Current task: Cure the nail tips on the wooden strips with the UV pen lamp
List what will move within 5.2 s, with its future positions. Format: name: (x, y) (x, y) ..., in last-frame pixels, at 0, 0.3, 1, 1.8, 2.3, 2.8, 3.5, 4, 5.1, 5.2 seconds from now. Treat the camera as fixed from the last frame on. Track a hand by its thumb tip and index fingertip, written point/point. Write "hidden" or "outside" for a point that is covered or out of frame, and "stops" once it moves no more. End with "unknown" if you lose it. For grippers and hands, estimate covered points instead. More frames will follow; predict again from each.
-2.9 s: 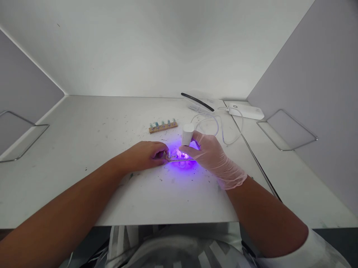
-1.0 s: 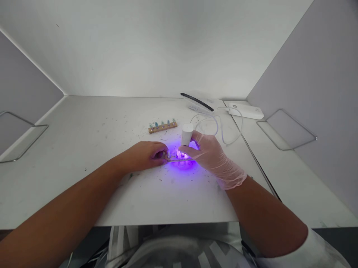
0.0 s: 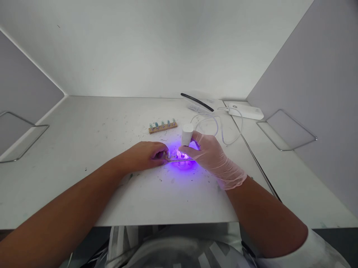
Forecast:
left hand: (165, 161)/(162, 158) (165, 161)/(163, 158) (164, 161)/(163, 158) (165, 160)/(164, 158) (167, 160)/(165, 159) (171, 160)/(168, 159) stops

